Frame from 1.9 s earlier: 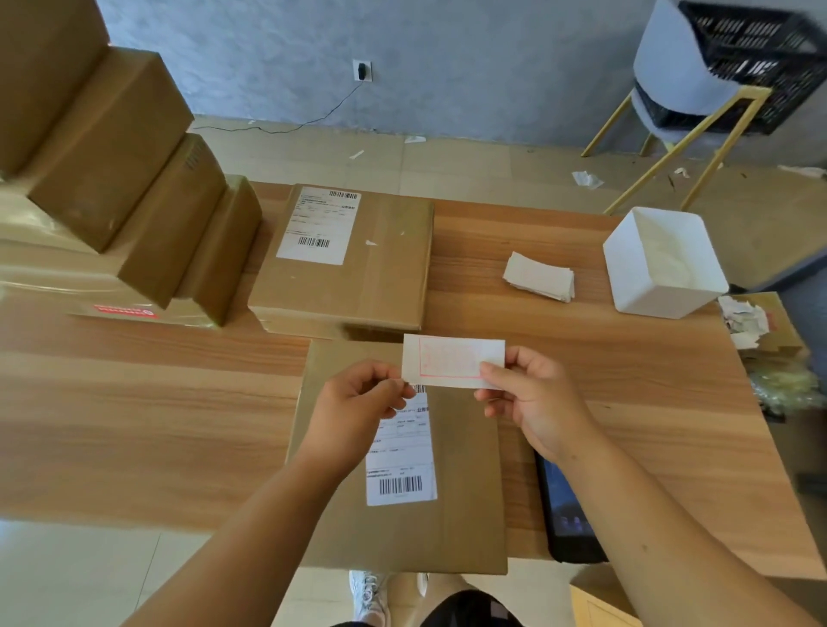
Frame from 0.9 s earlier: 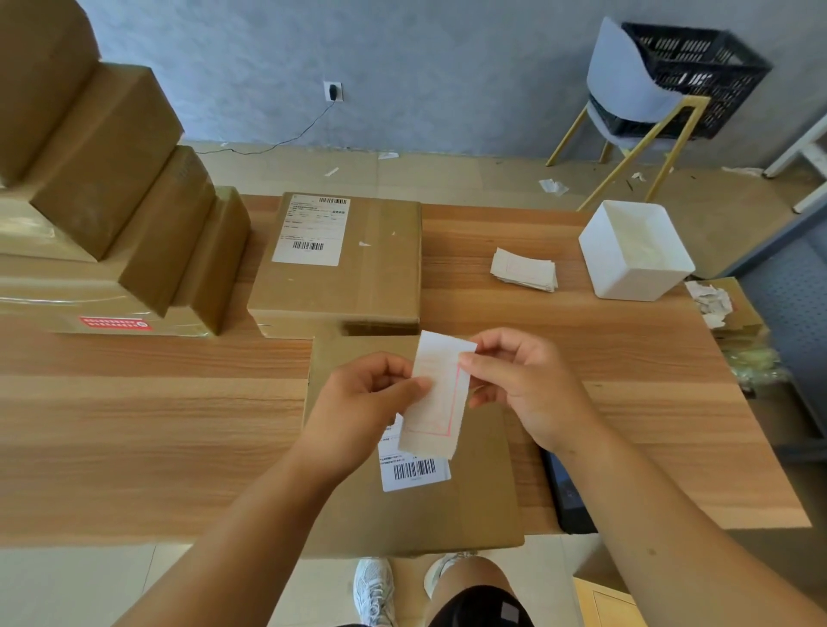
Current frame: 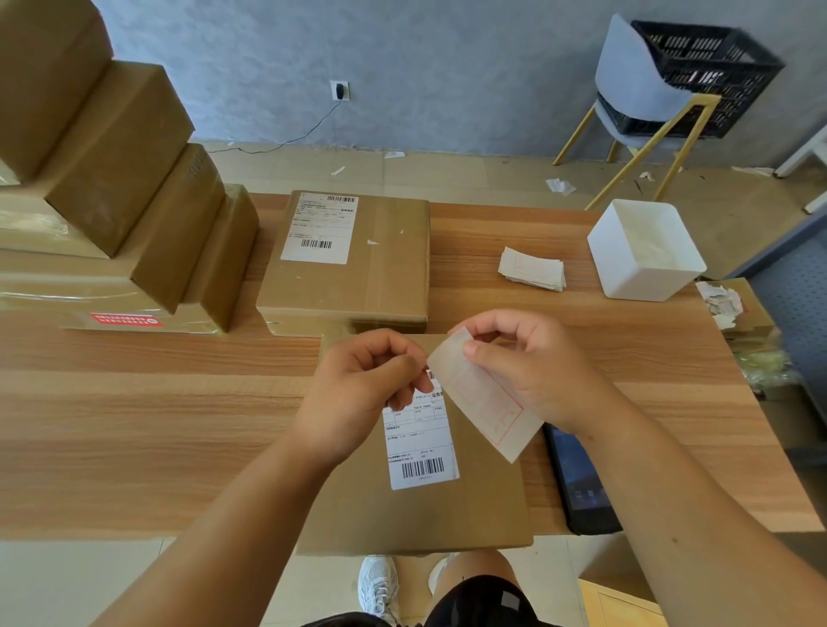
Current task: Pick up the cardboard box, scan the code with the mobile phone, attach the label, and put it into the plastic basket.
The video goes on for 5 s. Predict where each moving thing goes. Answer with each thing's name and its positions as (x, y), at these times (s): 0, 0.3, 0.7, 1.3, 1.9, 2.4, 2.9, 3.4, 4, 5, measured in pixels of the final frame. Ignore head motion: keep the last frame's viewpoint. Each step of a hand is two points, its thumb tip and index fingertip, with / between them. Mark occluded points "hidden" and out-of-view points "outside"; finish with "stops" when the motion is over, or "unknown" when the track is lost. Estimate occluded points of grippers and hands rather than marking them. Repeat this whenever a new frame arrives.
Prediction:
white label with red outline: (485, 394) (488, 396) (471, 373) (464, 401) (559, 351) (704, 329) (755, 307) (745, 307) (637, 390) (388, 485)
label backing paper: hidden hidden hidden hidden (494, 341) (595, 314) (662, 236) (691, 235) hidden hidden
left hand: (418, 362)/(430, 373) (425, 363)/(433, 373) (432, 359)/(441, 371) (448, 362)/(456, 373) (446, 348)/(450, 359) (581, 300)/(583, 285) (648, 230)/(647, 227) (669, 264)/(667, 258) (599, 368)/(592, 362) (341, 481)/(339, 489)
right hand: (461, 343)/(448, 338) (463, 342)/(449, 337) (466, 340)/(478, 312) (457, 357)/(446, 359) (587, 360)/(583, 358) (734, 330)/(728, 334) (772, 298)/(773, 304) (769, 290)/(763, 311) (670, 395)/(666, 370) (429, 475)/(447, 451)

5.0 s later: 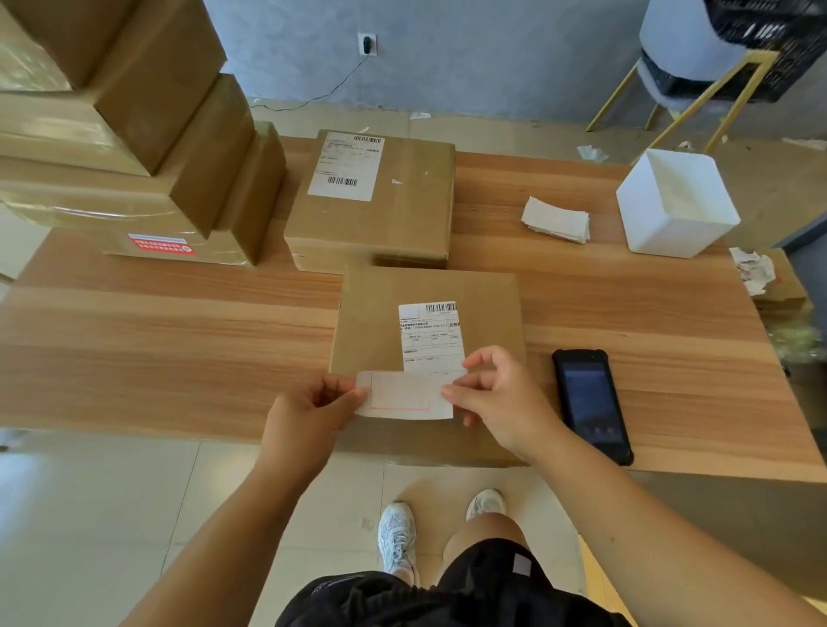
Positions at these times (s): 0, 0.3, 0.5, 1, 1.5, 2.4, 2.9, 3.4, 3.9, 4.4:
large square cardboard box: (430, 352) (430, 352) (430, 352) (430, 352) (430, 352) (434, 365) (167, 410) outside outside outside
white label with red outline: (404, 396) (378, 415) (371, 419) (373, 426) (374, 426) (383, 444) (175, 544) outside outside outside
left hand: (360, 389)/(358, 395) (338, 406)/(323, 397) (336, 418)/(319, 408) (336, 429)/(334, 414) (341, 437)/(343, 405) (356, 383)/(350, 382) (112, 507)/(69, 495) outside outside outside
right hand: (443, 391)/(461, 370) (410, 412)/(429, 403) (406, 414)/(423, 402) (407, 421)/(403, 417) (393, 441)/(392, 402) (503, 357)/(509, 352) (279, 352)/(288, 327) outside outside outside

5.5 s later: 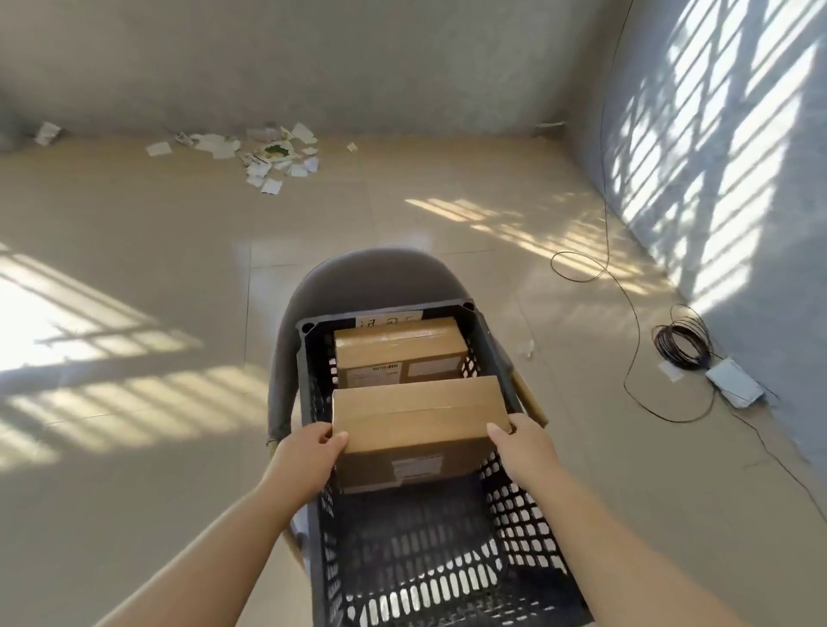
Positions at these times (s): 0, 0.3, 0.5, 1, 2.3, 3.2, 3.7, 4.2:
large square cardboard box: (417, 429) (415, 389) (413, 386) (410, 397) outside hidden hidden hidden
left hand: (343, 429)/(343, 446) (354, 404)/(344, 397) (362, 406)/(353, 401) (367, 408)/(357, 398) unknown
right hand: (493, 419)/(493, 421) (474, 391)/(483, 383) (461, 402)/(474, 381) (470, 402)/(477, 395) unknown

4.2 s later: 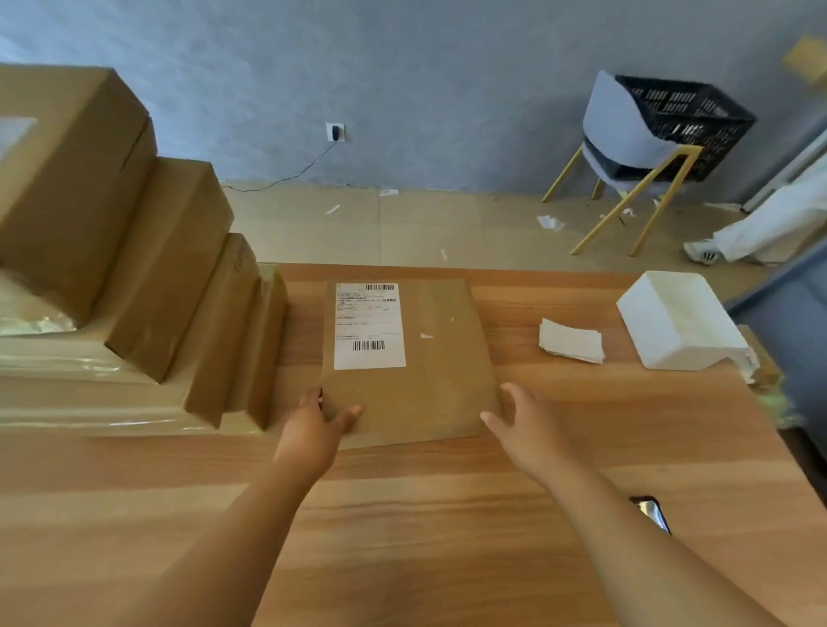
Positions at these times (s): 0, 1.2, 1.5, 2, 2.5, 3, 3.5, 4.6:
smaller taped cardboard box: (407, 362) (448, 483) (457, 483) stops
black mobile phone: (653, 517) (639, 549) (630, 546) (624, 514) (548, 495) (540, 488) (613, 511) (616, 564)
left hand: (358, 406)/(322, 390) (490, 565)/(481, 518) (501, 570)/(485, 519) (496, 569)/(478, 523) (403, 559)/(356, 507) (403, 555)/(356, 501) (480, 549)/(474, 497) (512, 415)/(501, 382)
right hand: (484, 408)/(501, 381) (633, 573)/(669, 535) (611, 582)/(679, 532) (616, 558)/(657, 505) (593, 581)/(590, 502) (581, 567)/(580, 498) (604, 549)/(643, 513) (599, 420)/(602, 405)

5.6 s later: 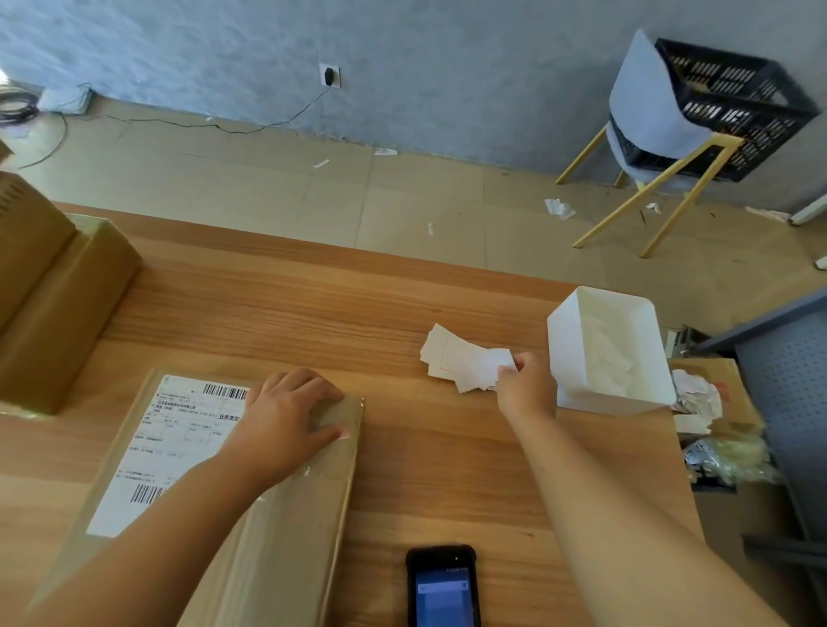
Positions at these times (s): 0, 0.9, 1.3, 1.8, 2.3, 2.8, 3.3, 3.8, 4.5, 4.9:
white label with faint outline: (488, 367) (263, 450) (210, 504) (170, 563) (160, 578) (178, 573) (181, 572) (178, 567) (124, 556) (150, 537)
left hand: (351, 429)/(343, 393) (196, 470)/(195, 497) (137, 496)/(149, 503) (135, 517)/(113, 526) (112, 507)/(93, 539) (117, 527)/(119, 552) (121, 520)/(103, 554) (121, 517)/(105, 552) (124, 501)/(121, 523) (146, 511)/(128, 540)
right hand: (510, 366)/(506, 362) (296, 463)/(295, 451) (255, 480)/(244, 479) (187, 485)/(193, 481) (157, 497)/(147, 500) (165, 496)/(150, 498) (177, 491)/(175, 483) (176, 489)/(166, 485) (116, 521)/(94, 525) (184, 506)/(162, 521)

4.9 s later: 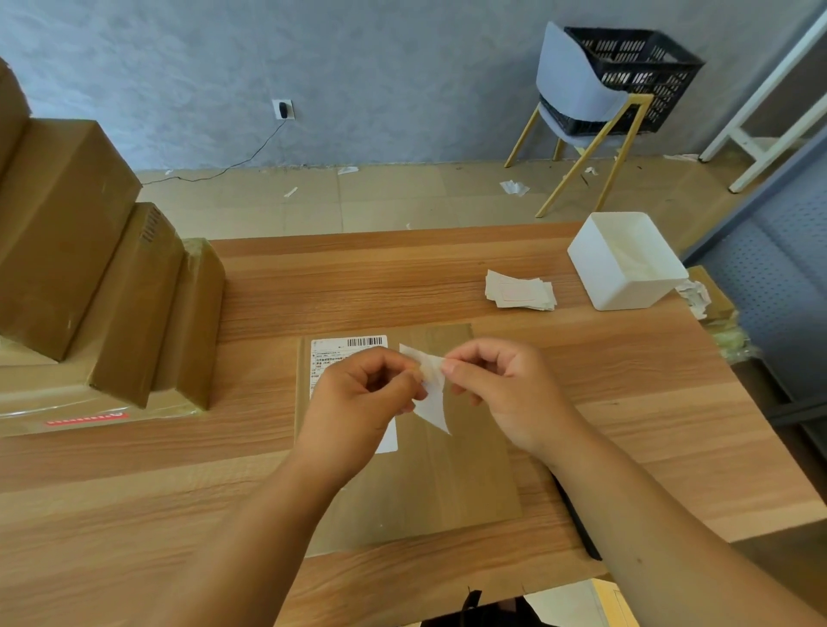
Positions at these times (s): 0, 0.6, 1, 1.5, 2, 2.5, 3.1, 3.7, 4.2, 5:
white label with faint outline: (429, 385) (585, 347) (713, 311) (725, 277) (730, 303) (640, 363) (478, 416) (367, 481) (357, 497) (361, 499)
label backing paper: hidden (524, 334) (612, 284) (649, 263) (676, 239) hidden hidden hidden hidden hidden
left hand: (414, 374)/(425, 381) (473, 348)/(467, 352) (587, 283)/(587, 274) (631, 246)/(638, 243) (655, 278)/(655, 274) (596, 341)/(573, 341) (440, 411)/(436, 394) (313, 478)/(313, 488) (313, 495)/(300, 493) (328, 523)/(320, 476)
right hand: (439, 364)/(434, 371) (626, 349)/(619, 350) (731, 303)/(729, 309) (736, 279)/(740, 275) (742, 285)/(743, 306) (665, 374)/(675, 349) (507, 418)/(509, 396) (407, 464)/(424, 443) (392, 477)/(410, 456) (383, 510)/(372, 478)

